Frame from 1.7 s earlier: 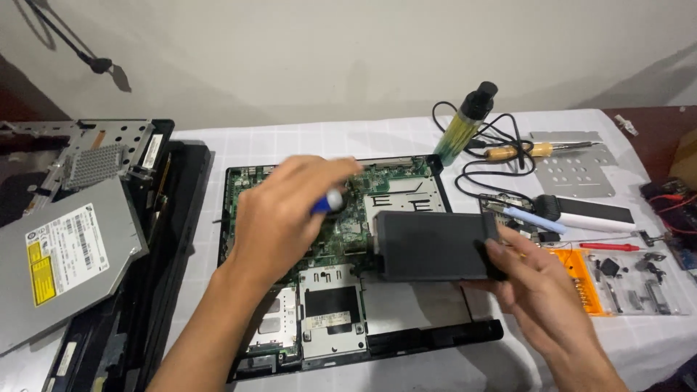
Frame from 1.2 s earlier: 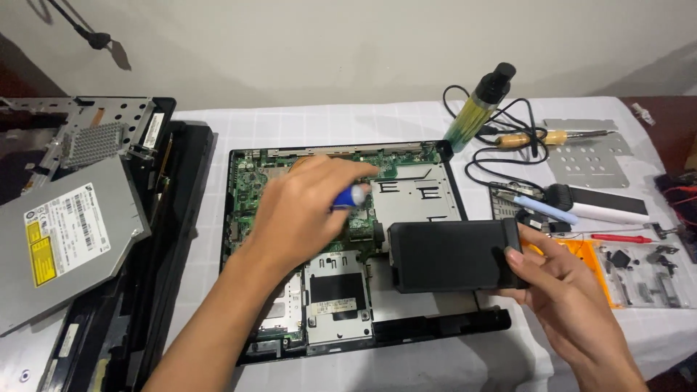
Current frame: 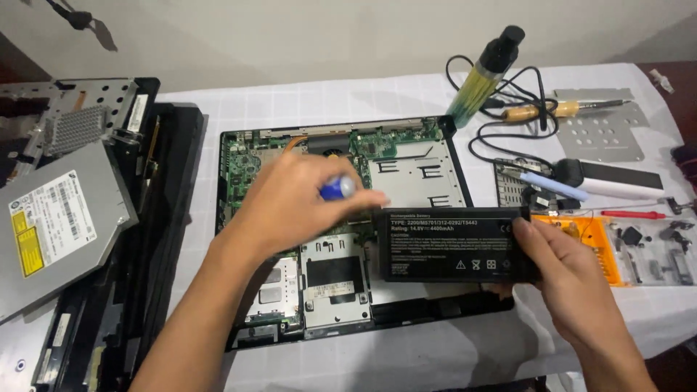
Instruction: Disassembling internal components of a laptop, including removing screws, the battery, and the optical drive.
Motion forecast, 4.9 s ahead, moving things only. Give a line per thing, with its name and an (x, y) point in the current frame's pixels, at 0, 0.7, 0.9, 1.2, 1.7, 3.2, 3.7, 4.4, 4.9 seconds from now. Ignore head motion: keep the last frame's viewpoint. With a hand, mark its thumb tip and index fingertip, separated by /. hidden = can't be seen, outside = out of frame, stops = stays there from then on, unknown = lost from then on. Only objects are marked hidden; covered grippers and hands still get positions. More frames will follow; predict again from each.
black laptop battery: (455, 245) (454, 263) (450, 265) (433, 267) (422, 268) (430, 271) stops
blue-handled screwdriver: (335, 189) (335, 181) (338, 182) (338, 180) (316, 153) (341, 250) (339, 251) (297, 280) (301, 283)
left hand: (386, 203)/(359, 203) (377, 188)/(344, 190) (379, 190)/(345, 191) (377, 186)/(343, 191) (363, 151)/(345, 165) (367, 250)/(355, 227) (365, 253)/(355, 228) (330, 272)/(308, 236) (325, 270)/(305, 243)
right hand: (518, 221)/(498, 254) (508, 239)/(505, 240) (498, 246)/(498, 244) (475, 252)/(484, 236) (464, 237)/(474, 244) unknown

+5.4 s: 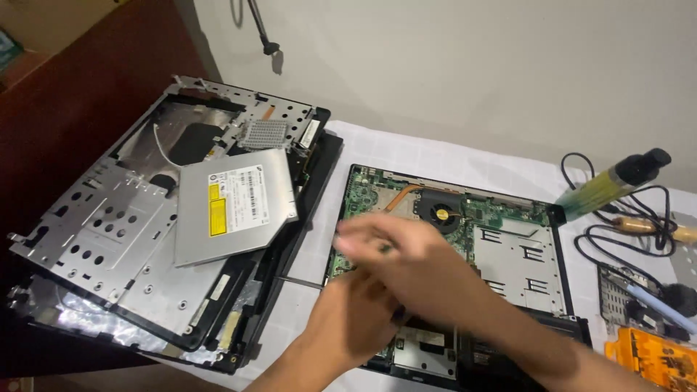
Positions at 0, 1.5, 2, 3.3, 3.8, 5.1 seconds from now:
silver optical drive: (235, 203) (549, 206) (554, 211) (562, 218) (547, 222) (541, 204)
blue-handled screwdriver: hidden (389, 338) (386, 338) (366, 274) (411, 255) (457, 207)
left hand: (391, 314)/(395, 291) outside/(414, 275) outside/(411, 279) (351, 292)/(374, 268) (429, 263)/(445, 234) (509, 236)/(502, 188)
right hand: (346, 241)/(336, 237) (614, 227)/(593, 223) (625, 230)/(603, 228) (634, 231)/(616, 230) (625, 231)/(608, 229) (568, 247)/(541, 234)

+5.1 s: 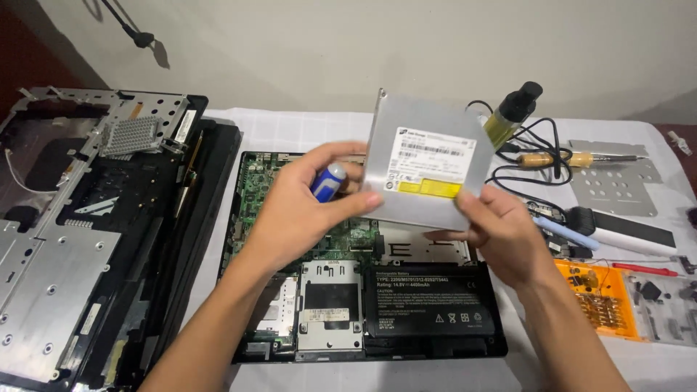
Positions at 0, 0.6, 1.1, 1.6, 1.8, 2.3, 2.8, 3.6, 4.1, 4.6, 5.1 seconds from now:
silver optical drive: (427, 161) (416, 159) (479, 163) (464, 210) (464, 215) (463, 217) (455, 218) (441, 219) (434, 219) (425, 219) (426, 220)
blue-handled screwdriver: (327, 183) (324, 185) (314, 173) (316, 172) (316, 173) (320, 175) (325, 180) (329, 209) (331, 209) (335, 213) (339, 218)
left hand: (380, 203)/(373, 154) (374, 188)/(362, 136) (355, 160)/(350, 133) (353, 161)/(348, 137) (352, 162)/(348, 138) (356, 166)/(349, 140) (361, 175)/(356, 155) (330, 217)/(333, 194) (332, 217)/(334, 192) (337, 220)/(336, 195) (355, 243)/(342, 199)
right hand: (457, 200)/(439, 191) (480, 150)/(463, 129) (523, 156)/(525, 128) (498, 197)/(498, 177) (500, 201)/(498, 182) (468, 214)/(490, 200) (461, 217)/(493, 194) (443, 225)/(478, 199) (433, 222)/(470, 201) (428, 221)/(466, 200) (424, 220)/(463, 199)

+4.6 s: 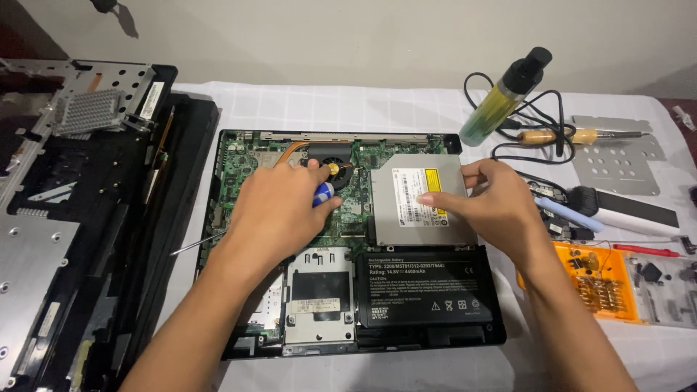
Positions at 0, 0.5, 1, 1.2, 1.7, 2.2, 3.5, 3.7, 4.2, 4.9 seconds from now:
blue-handled screwdriver: (322, 194) (327, 200) (316, 203) (319, 203) (319, 201) (321, 201) (235, 155) (240, 154) (255, 165) (143, 115)
left hand: (325, 201)/(324, 175) (345, 226)/(330, 179) (327, 236)/(324, 174) (330, 238)/(328, 177) (334, 239)/(330, 180) (328, 238)/(330, 180) (244, 163)/(231, 174) (251, 162)/(246, 168) (270, 172)/(255, 163) (140, 149)/(110, 84)
right hand: (423, 201)/(462, 178) (418, 200)/(459, 178) (459, 176)/(474, 212) (455, 173)/(478, 224) (469, 165)/(477, 215) (463, 169)/(477, 220) (460, 167)/(487, 224) stops

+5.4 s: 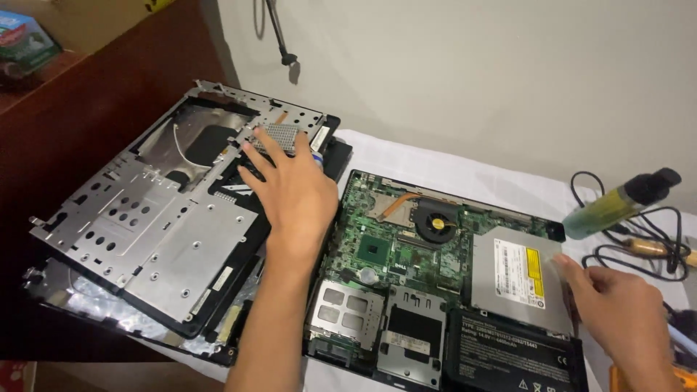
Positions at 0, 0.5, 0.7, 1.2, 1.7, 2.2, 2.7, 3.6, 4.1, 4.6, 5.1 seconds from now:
blue-handled screwdriver: (317, 160) (323, 161) (321, 155) (295, 135) (286, 136) (299, 135) (334, 163) (384, 204) (367, 221) stops
small perforated metal cover: (280, 137) (276, 139) (276, 130) (288, 128) (301, 125) (316, 123) (513, 274) (518, 277) (517, 294) (501, 269) (492, 271)
left hand: (307, 183)/(298, 136) (318, 182)/(290, 136) (308, 176)/(281, 131) (296, 145)/(282, 121) (290, 146)/(271, 128) (313, 138)/(307, 119) (476, 263)/(508, 276) (376, 214)/(381, 198) (498, 292)/(499, 279) (480, 273)/(478, 252) (470, 276)/(470, 254)
right hand: (560, 252)/(567, 303) (562, 253)/(566, 294) (563, 252)/(569, 309) (562, 255)/(566, 303) (564, 256)/(567, 300) (567, 257)/(578, 314) (539, 274)/(513, 274) (535, 278)/(522, 258) (602, 305)/(585, 296) outside outside/(693, 382)

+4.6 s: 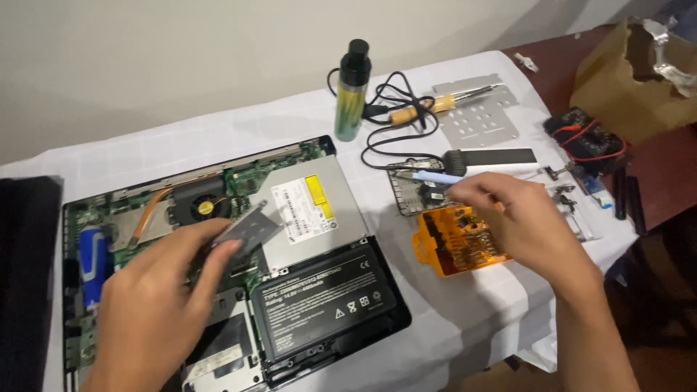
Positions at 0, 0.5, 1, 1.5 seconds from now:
right hand: (459, 194)/(448, 201) (463, 200)/(449, 217) (442, 225)/(431, 223) (442, 221)/(431, 220)

